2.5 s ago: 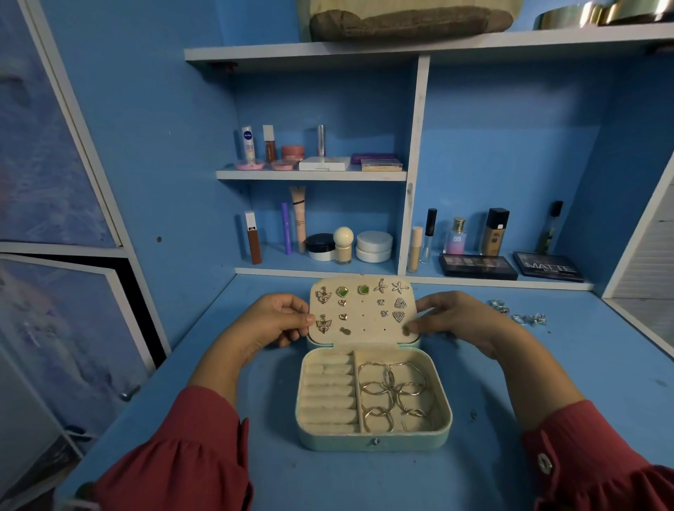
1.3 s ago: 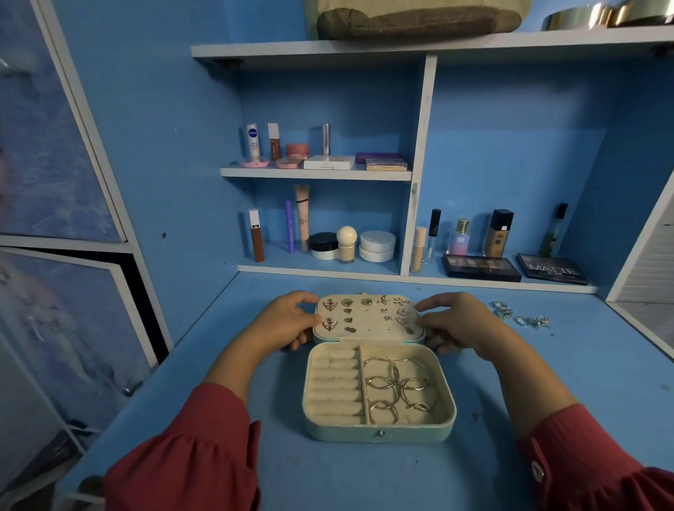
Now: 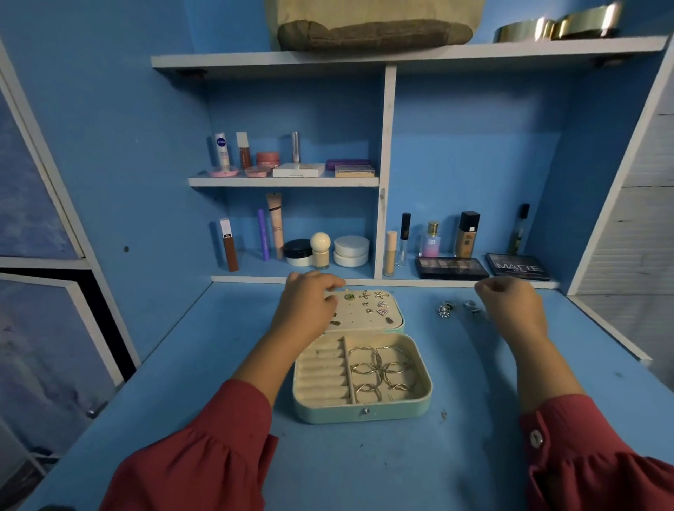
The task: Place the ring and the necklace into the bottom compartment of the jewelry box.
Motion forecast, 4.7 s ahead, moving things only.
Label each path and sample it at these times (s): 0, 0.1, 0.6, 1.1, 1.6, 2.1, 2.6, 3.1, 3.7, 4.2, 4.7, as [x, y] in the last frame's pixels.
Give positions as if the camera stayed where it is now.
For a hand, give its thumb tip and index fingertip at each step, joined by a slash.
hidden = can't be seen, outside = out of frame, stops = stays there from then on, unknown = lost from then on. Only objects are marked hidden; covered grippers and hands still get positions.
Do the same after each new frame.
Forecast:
ring with dark stone: [448, 306] [448, 306] [448, 306] [448, 306] [455, 303] [438, 294] [341, 302] [316, 343] [313, 343] [314, 347] [312, 349]
wide silver ring: [473, 310] [473, 310] [473, 310] [479, 308] [477, 309] [468, 284] [414, 287] [367, 310] [323, 342] [323, 340] [336, 334]
left hand: [330, 292]/[342, 275] [355, 291]/[369, 277] [417, 298]/[443, 292] [435, 299]/[446, 293] [441, 302]/[441, 300] [423, 292]/[421, 300] [337, 304]/[343, 296] [313, 352]/[318, 335] [311, 354]/[313, 337] [314, 355]/[321, 346] [312, 351]/[314, 346]
right hand: [483, 287]/[474, 292] [491, 289]/[484, 295] [489, 298]/[470, 294] [486, 303]/[472, 300] [470, 315]/[462, 308] [455, 285]/[457, 296] [406, 288]/[403, 298] [364, 320]/[363, 308] [323, 344]/[320, 339] [325, 336]/[325, 334] [337, 338]/[332, 322]

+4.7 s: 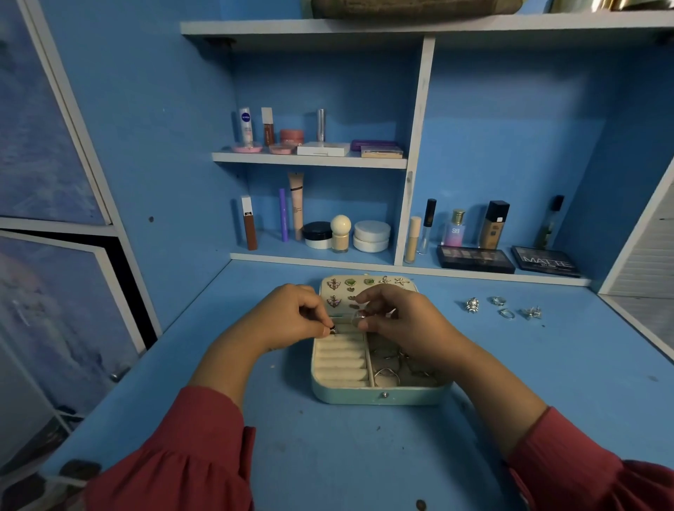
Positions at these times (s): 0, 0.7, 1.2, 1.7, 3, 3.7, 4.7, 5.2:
wide silver ring: [359, 315] [353, 330] stops
silver flower ring: [472, 305] [472, 305] [472, 305] [472, 305] [472, 305] [474, 309] [342, 314] [337, 329]
small silver ring: [497, 300] [497, 300] [497, 300] [497, 300] hidden [500, 299] [410, 289] [365, 319]
left hand: [330, 332]/[333, 327] [347, 348]/[352, 341] [346, 353]/[354, 342] [339, 342]/[341, 335] [388, 292]/[392, 291] [467, 302]/[473, 300] [334, 315]/[343, 304] [331, 337]/[337, 325]
right hand: [357, 320]/[353, 304] [356, 335]/[352, 320] [355, 331]/[347, 327] [352, 329]/[349, 328] [458, 277]/[457, 283] [511, 299]/[495, 293] [410, 273]/[400, 285] [363, 313]/[365, 327]

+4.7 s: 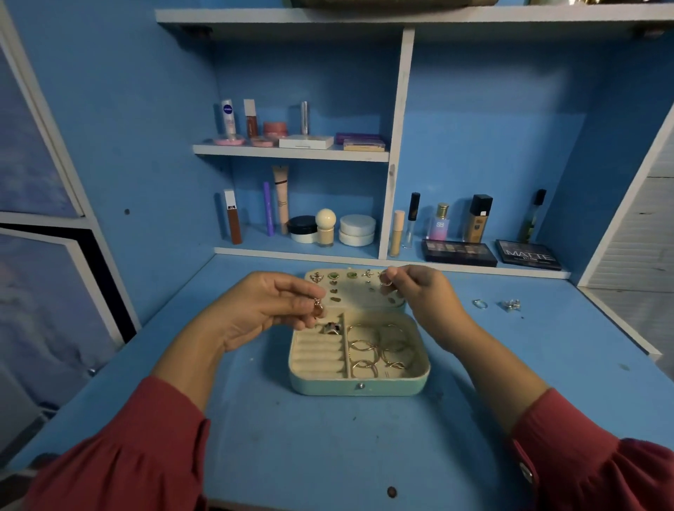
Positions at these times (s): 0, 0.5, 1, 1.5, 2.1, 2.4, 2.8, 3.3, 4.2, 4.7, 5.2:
silver flower ring: [318, 307] [314, 321] [304, 337] [303, 341] [303, 342] hidden hidden hidden hidden hidden hidden
small silver ring: [386, 281] [339, 310] [333, 318] [333, 318] [332, 334] [332, 340] [333, 345] [327, 347] [322, 349] [325, 351] [328, 350]
left hand: [311, 308]/[321, 297] [308, 330]/[315, 317] [308, 349]/[313, 332] [308, 335]/[309, 329] [310, 336]/[314, 328] [320, 352]/[326, 343] [321, 361]/[329, 350] [321, 361]/[329, 350] [319, 362]/[328, 351] [317, 360]/[325, 352] [322, 360]/[314, 349]
right hand: [389, 266]/[380, 278] [340, 306]/[342, 319] [335, 314]/[337, 326] [334, 315]/[337, 327] [332, 331]/[332, 340] [331, 334]/[330, 339] [332, 337]/[325, 330] [327, 347]/[319, 337] [320, 349]/[311, 343] [333, 348]/[322, 348] [347, 348]/[328, 352]

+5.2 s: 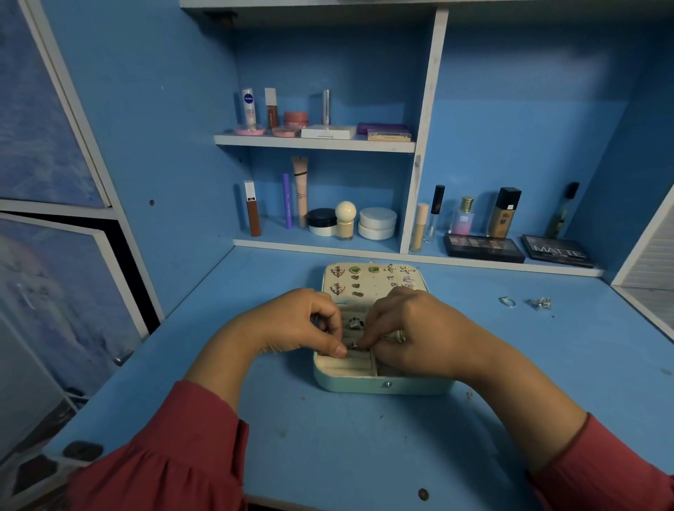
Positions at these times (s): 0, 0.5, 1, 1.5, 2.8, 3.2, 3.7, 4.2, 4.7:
thin silver band ring: [508, 301] [508, 301] [508, 301] hidden hidden [362, 299] [336, 346] [333, 351] [331, 350]
ornate silver cluster ring: [542, 303] [542, 303] [542, 303] hidden [541, 284] [478, 269] [404, 291] [383, 316] [353, 355]
left hand: [347, 355]/[340, 345] [348, 354]/[337, 344] [348, 351]/[338, 341] [424, 279]/[426, 282] [476, 296]/[477, 289] [367, 301]/[372, 288] [341, 353]/[344, 342] [334, 353]/[344, 346] [333, 351]/[340, 345]
right hand: [375, 345]/[354, 348] [358, 348]/[357, 344] [354, 347]/[359, 345] [511, 258]/[506, 266] [530, 282]/[540, 282] [473, 273]/[475, 267] [400, 300]/[400, 288] [383, 326]/[381, 311] [350, 366]/[358, 355]

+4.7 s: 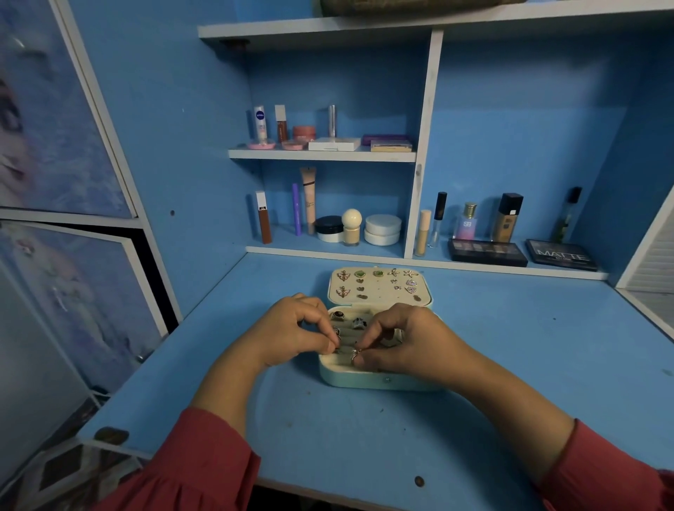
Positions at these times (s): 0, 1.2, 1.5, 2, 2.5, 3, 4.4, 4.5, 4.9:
left hand: [337, 349]/[343, 343] [338, 353]/[342, 346] [336, 351]/[341, 346] [304, 283]/[310, 283] [325, 275]/[328, 271] [328, 270]/[341, 266] [344, 253]/[345, 248] stops
right hand: [352, 361]/[359, 352] [351, 364]/[342, 340] [355, 362]/[349, 350] [421, 282]/[416, 278] [434, 288]/[425, 283] [435, 288]/[424, 281] [415, 268]/[411, 273] [415, 268]/[411, 272] [417, 267]/[416, 271]

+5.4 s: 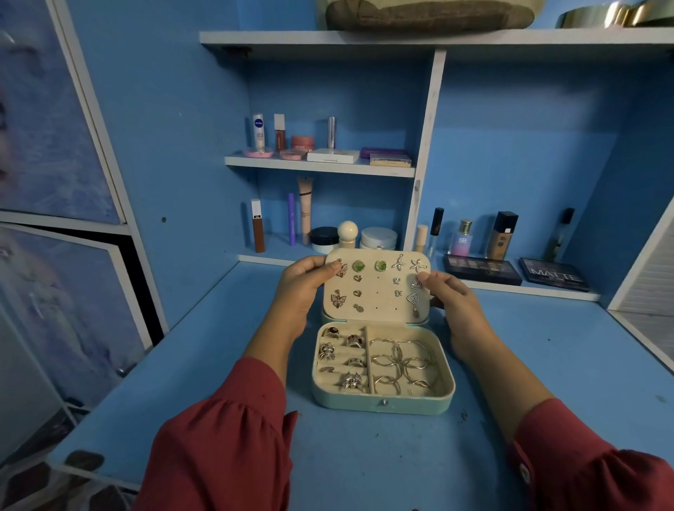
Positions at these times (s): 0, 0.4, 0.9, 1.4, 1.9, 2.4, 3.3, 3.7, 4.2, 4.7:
mint green jewelry box: [381, 346] [381, 345] [381, 345] [381, 351] [382, 352] [382, 351] [381, 351] [382, 346] [385, 324] [386, 322]
left hand: [337, 265]/[340, 265] [339, 276]/[340, 271] [325, 300]/[330, 290] [322, 321]/[328, 309] [313, 331]/[329, 321] [327, 334]/[328, 323] [329, 346]/[338, 314] [331, 342]/[340, 303] [337, 310]/[346, 277] [321, 292]/[330, 273]
right hand: [418, 276]/[416, 279] [421, 268]/[416, 274] [423, 297]/[420, 291] [434, 326]/[431, 322] [435, 339]/[433, 327] [437, 342]/[440, 332] [431, 347]/[421, 332] [434, 348]/[421, 331] [430, 309]/[419, 305] [441, 296]/[428, 300]

